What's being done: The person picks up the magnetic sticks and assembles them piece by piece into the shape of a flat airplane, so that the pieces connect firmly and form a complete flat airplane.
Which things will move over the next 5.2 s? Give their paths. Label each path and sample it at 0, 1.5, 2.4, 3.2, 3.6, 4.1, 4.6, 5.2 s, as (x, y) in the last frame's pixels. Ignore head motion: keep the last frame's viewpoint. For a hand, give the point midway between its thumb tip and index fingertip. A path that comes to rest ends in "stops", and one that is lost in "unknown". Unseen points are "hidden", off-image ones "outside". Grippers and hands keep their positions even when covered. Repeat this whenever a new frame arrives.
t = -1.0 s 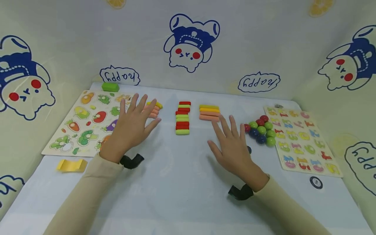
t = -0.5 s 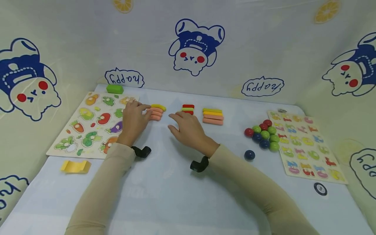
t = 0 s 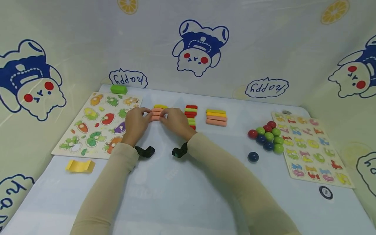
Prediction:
pink curved magnetic stick: (155, 118) (223, 155) (219, 157) (207, 155) (206, 156) (203, 159) (203, 161) (208, 154)
pink curved magnetic stick: (156, 114) (162, 119) (182, 152) (192, 155) (192, 157) (187, 157) stops
left hand: (150, 113) (153, 122) (180, 153) (193, 156) (194, 158) (190, 155) stops
right hand: (158, 118) (224, 161) (218, 163) (201, 156) (201, 158) (199, 159) (199, 163) (206, 155)

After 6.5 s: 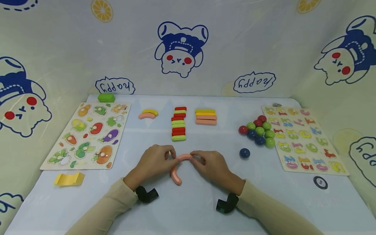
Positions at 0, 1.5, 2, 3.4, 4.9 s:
pink curved magnetic stick: (184, 157) (172, 155) (171, 155) (171, 157) (171, 158)
pink curved magnetic stick: (175, 176) (167, 179) stops
short green magnetic stick: (179, 138) (178, 138) (186, 143) (184, 155) (184, 156)
left hand: (177, 161) (175, 154) (174, 154) (176, 156) (177, 158)
right hand: (188, 159) (181, 139) (186, 145) (189, 156) (246, 151)

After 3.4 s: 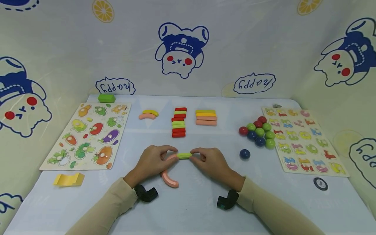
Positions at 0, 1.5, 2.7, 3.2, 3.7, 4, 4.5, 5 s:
pink curved magnetic stick: (171, 158) (171, 159) (171, 158) (171, 159) (163, 153) (163, 147) (158, 153) (159, 152)
pink curved magnetic stick: (169, 181) (169, 181) (169, 181) (169, 181) (153, 172) (147, 165) (146, 172) (150, 174)
short green magnetic stick: (184, 156) (184, 157) (184, 156) (185, 157) (177, 156) (174, 155) (172, 156) (172, 153)
dark blue magnetic ball: (244, 154) (244, 154) (199, 156) (197, 156) (188, 161) (183, 164) (182, 161) (183, 155)
left hand: (176, 157) (177, 158) (178, 159) (178, 159) (167, 154) (166, 150) (161, 154) (163, 153)
right hand: (189, 157) (246, 152) (198, 157) (196, 157) (194, 164) (190, 165) (185, 138) (181, 136)

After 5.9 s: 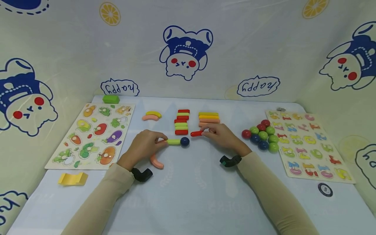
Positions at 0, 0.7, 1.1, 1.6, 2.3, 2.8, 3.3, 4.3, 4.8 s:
pink curved magnetic stick: (156, 163) (158, 168) (160, 171) (162, 174) (162, 176) stops
short green magnetic stick: (174, 142) (178, 143) (180, 145) (183, 149) (183, 152) stops
dark blue magnetic ball: (184, 142) (185, 144) (187, 147) (190, 150) (191, 152) stops
short red magnetic stick: (197, 133) (193, 138) (192, 139) (191, 139) stops
left hand: (166, 144) (185, 146) (187, 149) (189, 152) (189, 156) stops
right hand: (200, 134) (196, 136) (194, 136) (192, 136) (191, 137) (195, 133) (223, 130) (248, 135) (241, 135)

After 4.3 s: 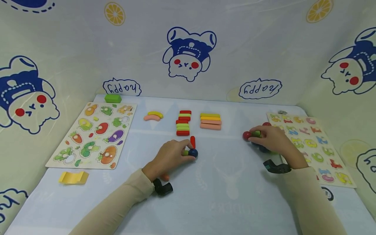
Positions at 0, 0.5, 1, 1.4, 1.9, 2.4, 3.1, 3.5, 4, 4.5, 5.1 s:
pink curved magnetic stick: (152, 117) (152, 117) (152, 117) (152, 117) (152, 117) (152, 117) (152, 117) (152, 117) (151, 117) (153, 118) (196, 120)
red magnetic ball: (247, 136) (243, 135) (202, 133) (197, 133) (195, 133) stops
right hand: (249, 137) (242, 137) (201, 134) (196, 133) (196, 132) (196, 134) (194, 134) (175, 119) (154, 117) (156, 117) (202, 119)

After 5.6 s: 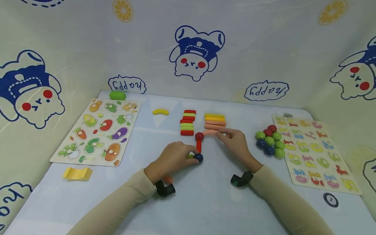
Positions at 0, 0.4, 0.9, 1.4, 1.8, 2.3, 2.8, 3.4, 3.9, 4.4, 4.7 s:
dark blue magnetic ball: (269, 151) (269, 151) (269, 151) (269, 151) (269, 151) (269, 151) (269, 151) (270, 150) (269, 149) (237, 148) (221, 143)
left hand: (197, 161) (196, 154) (201, 136) (200, 136) (207, 136) (205, 136) stops
right hand: (216, 132) (215, 133) (215, 134) (214, 135) (216, 135) (226, 140) (272, 150) (273, 153) (269, 150) (237, 149) (220, 144)

